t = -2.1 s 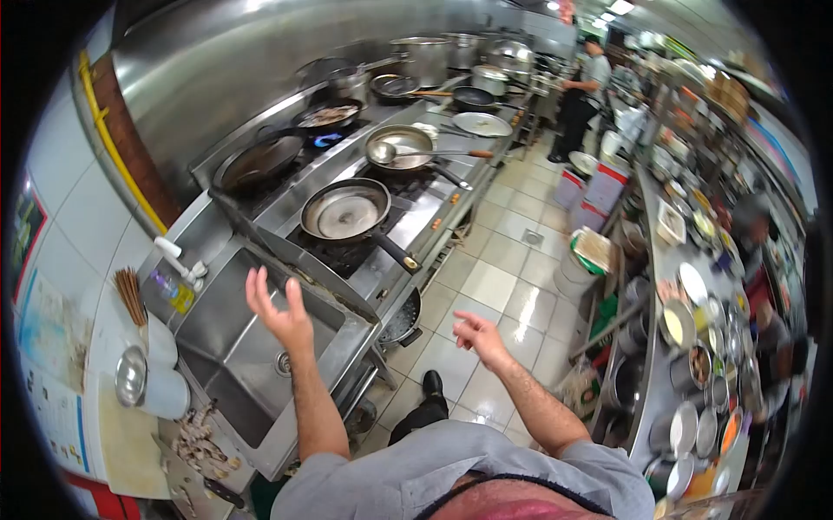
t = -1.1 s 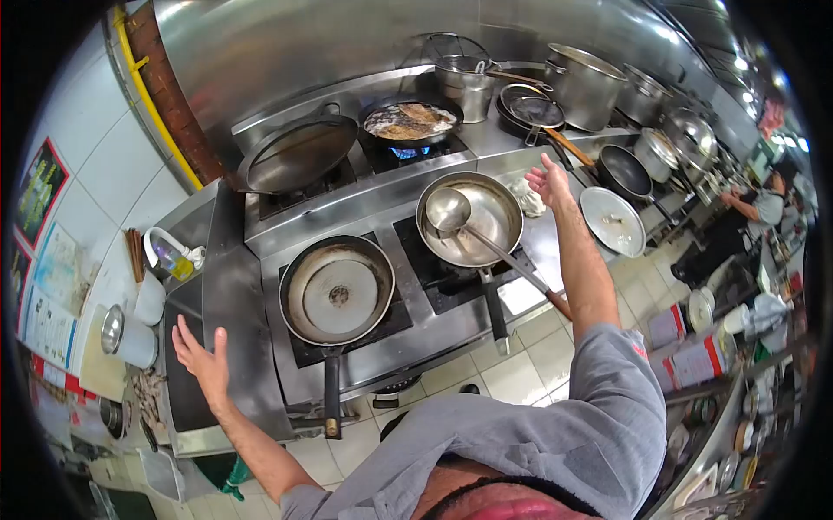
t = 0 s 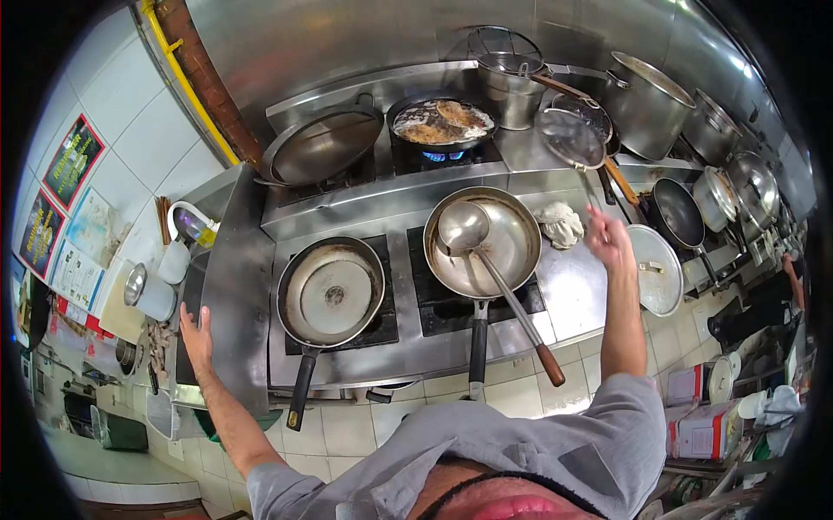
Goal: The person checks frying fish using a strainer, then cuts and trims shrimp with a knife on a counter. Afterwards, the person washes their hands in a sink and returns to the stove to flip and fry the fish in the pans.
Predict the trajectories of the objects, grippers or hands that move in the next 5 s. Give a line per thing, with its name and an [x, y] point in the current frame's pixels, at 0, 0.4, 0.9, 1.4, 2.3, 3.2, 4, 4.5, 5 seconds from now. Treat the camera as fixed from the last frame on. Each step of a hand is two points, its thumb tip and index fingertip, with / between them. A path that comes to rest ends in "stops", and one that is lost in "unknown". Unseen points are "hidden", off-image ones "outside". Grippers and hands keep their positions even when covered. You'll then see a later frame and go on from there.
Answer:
round wire mesh strainer: [574, 140] [471, 99] [449, 103] [446, 96] [447, 110] [454, 116] [448, 122] [457, 107] [451, 102]
browned fish piece: [428, 133] [428, 133] [428, 133] [428, 133] [409, 131] hidden hidden hidden hidden
right hand: [596, 209]/[592, 207] [529, 190]/[524, 191] [518, 148]/[516, 152] [522, 153]/[519, 155] [512, 156]/[510, 158] [515, 155]/[514, 159] [493, 158]/[492, 160] stops

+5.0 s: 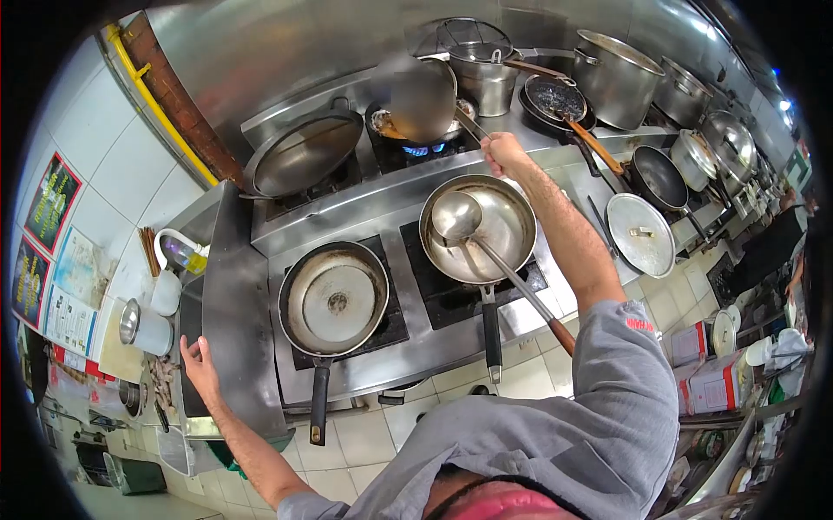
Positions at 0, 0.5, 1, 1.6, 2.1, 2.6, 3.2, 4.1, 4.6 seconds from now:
round wire mesh strainer: [429, 95] [421, 93] [413, 98] [424, 110] [424, 110] [444, 109] [450, 99] [451, 89] [418, 91]
right hand: [483, 148]/[480, 148] [487, 150]/[481, 150] [482, 147]/[480, 145] [478, 145]/[479, 146] [476, 164]/[477, 167] [481, 172]/[481, 173] [470, 152]/[464, 161] [490, 129]/[492, 134] [479, 143]/[478, 142]

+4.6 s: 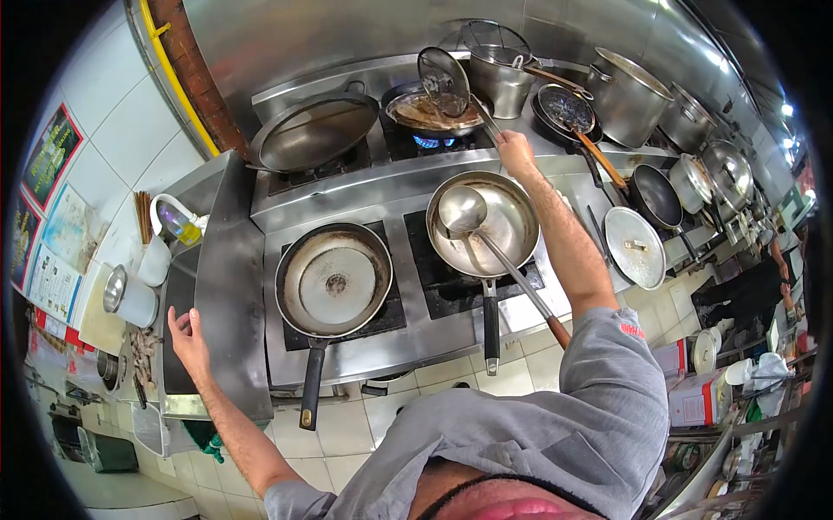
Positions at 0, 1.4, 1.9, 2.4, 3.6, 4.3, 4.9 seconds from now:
round wire mesh strainer: [445, 83] [427, 91] [437, 93] [452, 94] [419, 91] [421, 78] [436, 93]
browned fish piece: [449, 114] [426, 109] [432, 112] hidden hidden hidden hidden
right hand: [498, 141]/[496, 140] [481, 155]/[479, 143] [485, 148]/[484, 142] [493, 142]/[489, 142] [512, 160]/[506, 152] [502, 148]/[498, 142] [487, 147]/[483, 147]

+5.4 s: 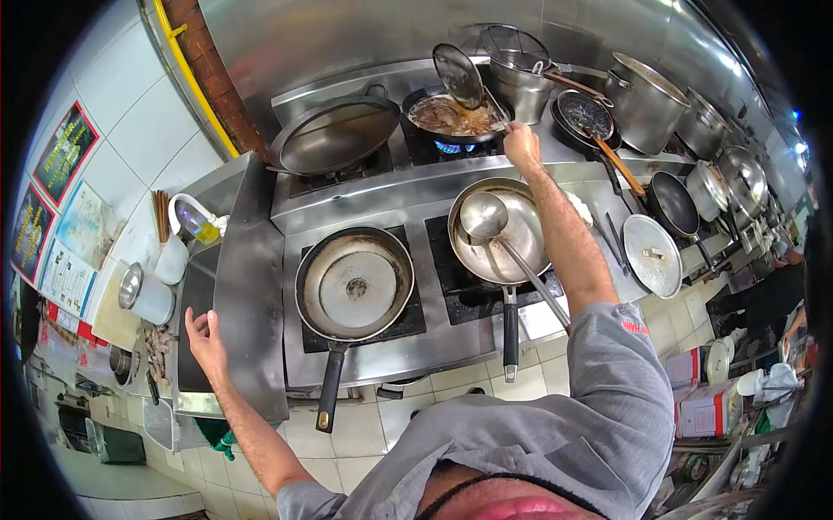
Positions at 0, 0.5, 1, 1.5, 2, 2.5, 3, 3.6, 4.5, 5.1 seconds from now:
round wire mesh strainer: [459, 78] [465, 78] [479, 82] [469, 106] [464, 102] [471, 107] hidden hidden hidden hidden
long black-handled knife: [151, 380] [151, 380] [151, 380] [151, 380] [151, 380] [151, 380] [151, 380] [151, 380] [135, 359] [135, 362]
left hand: [211, 313]/[189, 308] [210, 313]/[189, 308] [211, 313]/[189, 308] [210, 311]/[188, 306] [211, 308]/[189, 306] [211, 308]/[188, 308] [223, 391]/[195, 382] [225, 481]/[213, 476] [143, 396]/[139, 390] [146, 375]/[143, 369]
right hand: [507, 129]/[508, 130] [514, 142]/[512, 140] [521, 151]/[519, 143] [520, 144]/[517, 143] [516, 141]/[516, 139] [519, 151]/[522, 144] [310, 259]/[309, 208] [196, 440]/[187, 423] [146, 393]/[143, 372] [144, 404]/[145, 393]

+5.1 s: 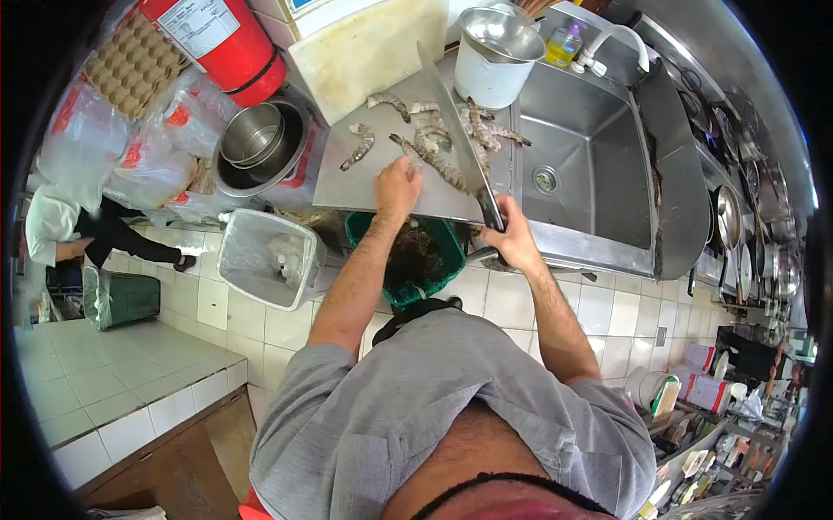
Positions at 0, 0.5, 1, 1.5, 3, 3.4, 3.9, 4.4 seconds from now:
long black-handled knife: [462, 143] [459, 191] [465, 199] [479, 188] [407, 186] [403, 194] [405, 217] [414, 233]
raw shrimp: [362, 146] [362, 146] [362, 146] [357, 122] [364, 162] [363, 167] [364, 180] [369, 182]
raw shrimp: [411, 169] [387, 160] [386, 160] hidden hidden hidden hidden hidden
left hand: [421, 174]/[407, 161] [376, 170]/[377, 164] [375, 153]/[375, 138] [374, 126]/[363, 110] [360, 165]/[370, 155] [362, 166]/[368, 155] [369, 167]/[369, 158] [372, 177]/[366, 163]
right hand: [485, 231]/[488, 209] [492, 266]/[494, 250] [492, 274]/[495, 260] [495, 270]/[501, 255] [427, 229]/[428, 201] [423, 240]/[426, 211] [425, 278]/[430, 244] [440, 292]/[442, 259]

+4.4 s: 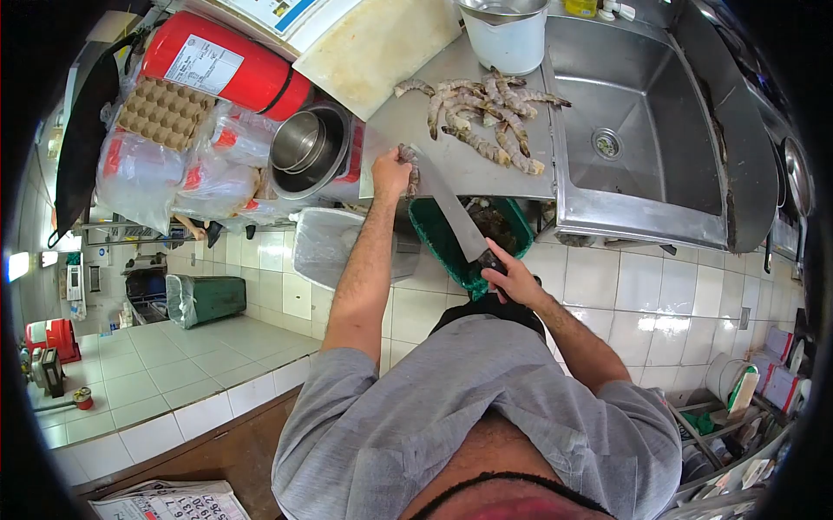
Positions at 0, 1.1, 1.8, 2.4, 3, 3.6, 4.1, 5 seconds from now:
long black-handled knife: [454, 214] [455, 175] [457, 178] [450, 174] [445, 178] [445, 177] [451, 190] [450, 192]
raw shrimp: [411, 169] [418, 152] [416, 151] [416, 151] [415, 152] [415, 156] [414, 159] [410, 164]
left hand: [409, 164]/[401, 152] [420, 161]/[418, 152] [419, 158]/[415, 150] [422, 161]/[419, 150] [423, 161]/[417, 153] [423, 163]/[416, 155] [426, 165]/[419, 159] [426, 168]/[419, 162]
right hand: [485, 274]/[487, 239] [508, 241]/[497, 200] [517, 239]/[503, 200] [506, 237]/[491, 198] [504, 238]/[489, 200] [496, 238]/[484, 199] [507, 258]/[494, 219] [506, 259]/[493, 222]

